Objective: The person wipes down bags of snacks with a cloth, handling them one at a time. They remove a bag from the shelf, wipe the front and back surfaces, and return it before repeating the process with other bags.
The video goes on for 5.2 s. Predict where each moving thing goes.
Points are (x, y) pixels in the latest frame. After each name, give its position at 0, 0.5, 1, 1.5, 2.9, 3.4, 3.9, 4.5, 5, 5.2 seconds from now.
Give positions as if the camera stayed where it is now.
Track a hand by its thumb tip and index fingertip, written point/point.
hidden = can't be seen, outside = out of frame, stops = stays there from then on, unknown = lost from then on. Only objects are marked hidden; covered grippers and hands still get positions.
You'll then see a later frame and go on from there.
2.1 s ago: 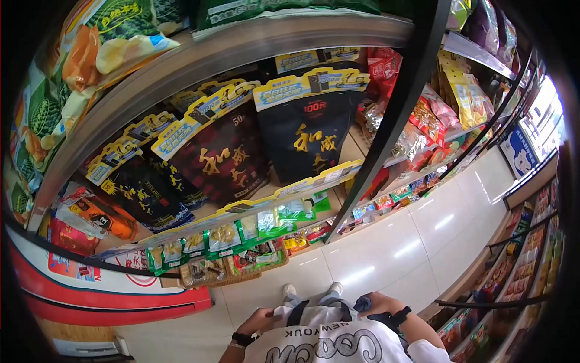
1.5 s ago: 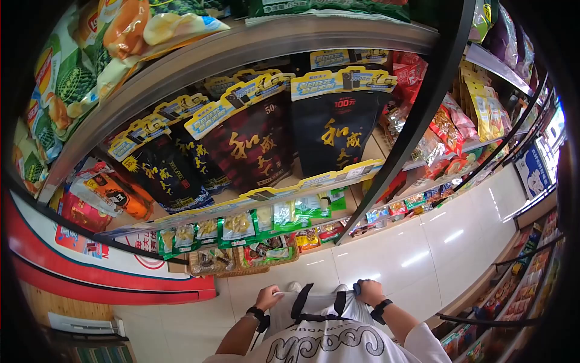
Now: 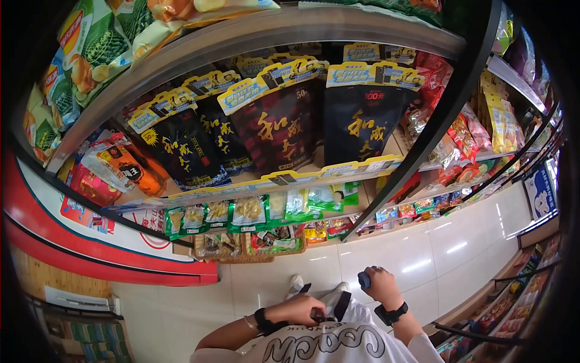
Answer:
blue-gray cloth: (364, 280) (395, 214) (397, 154) (399, 148) (418, 235) (399, 250) (406, 234) (348, 259) (375, 228) (359, 262)
black snack bag with gold lettering: (367, 120) (367, 120) (367, 120) (370, 122) (370, 215) (358, 231) (357, 231) (371, 226) (364, 234) (369, 225)
left hand: (319, 324)/(322, 316) (298, 226)/(301, 212) (335, 146)/(308, 112) (336, 130)/(328, 122) (342, 221)/(345, 219) (340, 241)/(345, 230) (346, 268)/(349, 249) (353, 271)/(354, 252) stops
right hand: (364, 284)/(365, 276) (388, 215)/(396, 202) (388, 146)/(392, 133) (392, 144)/(397, 129) (411, 225)/(418, 219) (386, 241)/(387, 234) (400, 226)/(414, 219) (349, 266)/(343, 250) (368, 241)/(369, 220) (357, 270)/(353, 250)

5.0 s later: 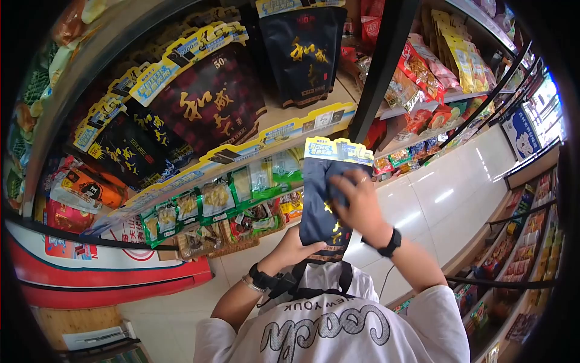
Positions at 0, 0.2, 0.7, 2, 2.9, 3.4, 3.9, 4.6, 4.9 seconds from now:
blue-gray cloth: (339, 189) (328, 229) (337, 235) (346, 253) (342, 240) (329, 221) (314, 230) (313, 249) (321, 241)
black snack bag with gold lettering: (330, 198) (333, 186) (327, 189) (326, 196) (323, 192) (306, 201) (312, 199) (319, 199) (322, 204)
left hand: (325, 246)/(324, 226) (325, 241)/(324, 222) (324, 240)/(323, 221) (305, 219)/(312, 214) (324, 235)/(320, 196) (290, 208)/(311, 202) (295, 212)/(311, 205) (294, 208)/(320, 206) (295, 204)/(322, 203)
right hand: (335, 204)/(329, 181) (329, 239)/(317, 218) (338, 248)/(329, 231) (345, 263)/(338, 251) (335, 243)/(342, 238) (324, 221)/(327, 209) (317, 236)/(309, 213) (319, 253)/(303, 236) (326, 249)/(308, 231)

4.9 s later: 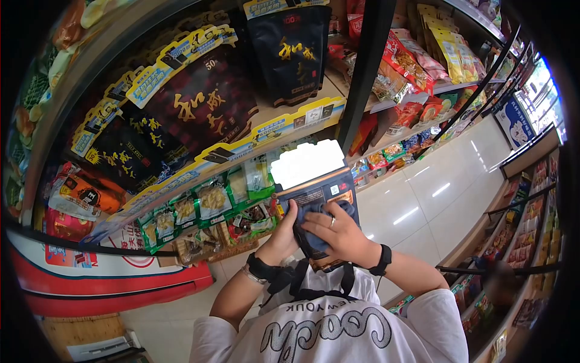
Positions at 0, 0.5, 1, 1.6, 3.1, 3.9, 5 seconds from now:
blue-gray cloth: (318, 234) (327, 236) (338, 239) (329, 248) (325, 229) (351, 221) (347, 197)
black snack bag with gold lettering: (316, 198) (319, 191) (312, 191) (314, 193) (317, 188) (318, 204) (331, 207)
left hand: (290, 199)/(317, 197) (292, 190)/(323, 190) (285, 190)/(313, 188) (288, 197)/(313, 193) (315, 204)/(334, 206) (327, 223)/(300, 191) (327, 237)/(326, 224)
right hand: (323, 242)/(304, 225) (324, 255)/(313, 247) (341, 262)/(325, 248) (330, 265)/(319, 257) (317, 244)/(325, 210) (341, 225)/(344, 210) (342, 207)/(338, 190)

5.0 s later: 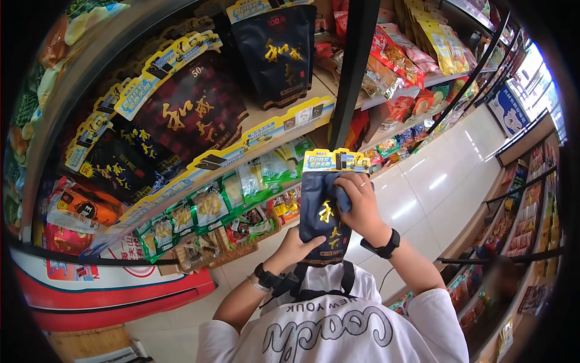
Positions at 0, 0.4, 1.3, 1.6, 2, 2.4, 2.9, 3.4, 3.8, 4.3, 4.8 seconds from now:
blue-gray cloth: (342, 196) (321, 243) (336, 234) (332, 256) (354, 221) (329, 249) (368, 213) (365, 223) (360, 231) (355, 229) (329, 233)
black snack bag with gold lettering: (326, 207) (332, 199) (314, 196) (320, 195) (325, 209) (339, 198) (317, 203) (323, 202) (317, 197) (317, 195) (304, 186)
left hand: (325, 237)/(323, 224) (323, 238)/(321, 225) (291, 208)/(309, 209) (295, 208)/(315, 211) (296, 215)/(312, 217) (311, 212)/(325, 214) (291, 214)/(302, 210) (292, 211)/(304, 208) (287, 205)/(301, 202) (303, 204)/(291, 199) (306, 196)/(322, 197)
right hand: (337, 207)/(332, 190) (329, 245)/(310, 232) (336, 256)/(326, 247) (326, 267)/(316, 261) (350, 226)/(346, 216) (324, 267)/(314, 261) (363, 212)/(363, 201) (353, 207)/(355, 204) (345, 219)/(347, 216) (344, 225)/(348, 220) (327, 236)/(323, 227)

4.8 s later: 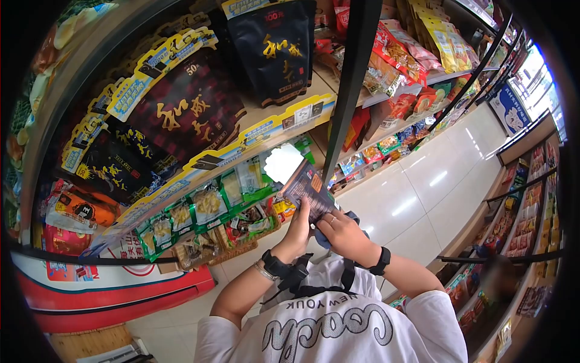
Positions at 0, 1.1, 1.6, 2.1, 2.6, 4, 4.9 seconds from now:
blue-gray cloth: (328, 234) (349, 217) (321, 232) (337, 211) (327, 244) (360, 208) (328, 244)
black snack bag with gold lettering: (304, 186) (316, 189) (326, 192) (323, 200) (321, 190) (308, 194) (311, 180)
left hand: (305, 196)/(322, 197) (298, 198)/(313, 197) (304, 203)/(318, 203) (302, 202)/(318, 202) (300, 195)/(315, 193) (282, 197)/(298, 192) (334, 247)/(324, 200)
right hand: (326, 237)/(323, 227) (348, 225)/(344, 212) (326, 239)/(313, 224) (335, 219)/(330, 201) (319, 253)/(309, 245) (357, 207)/(359, 198) (322, 243)/(317, 237)

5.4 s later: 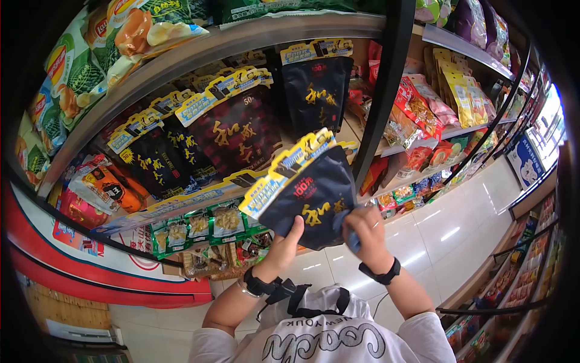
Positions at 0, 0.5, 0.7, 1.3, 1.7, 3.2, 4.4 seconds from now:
blue-gray cloth: (349, 231) (380, 161) (373, 141) (355, 131) (346, 143) (257, 156) (328, 222)
black snack bag with gold lettering: (306, 196) (312, 105) (318, 85) (318, 86) (322, 98) (323, 105) (323, 105)
maroon checkered snack bag: (232, 125) (232, 125) (232, 125) (232, 125) (232, 125) (217, 120) (298, 234)
left hand: (296, 217)/(304, 206) (287, 111)/(288, 101) (295, 88)/(291, 83) (300, 83)/(298, 92) (306, 96)/(304, 105) (208, 133)/(204, 125) (291, 257)/(295, 246)
right hand: (346, 229)/(347, 219) (361, 149)/(368, 120) (357, 121)/(365, 104) (344, 113)/(358, 91) (342, 131)/(365, 105) (249, 142)/(259, 97) (323, 225)/(329, 214)

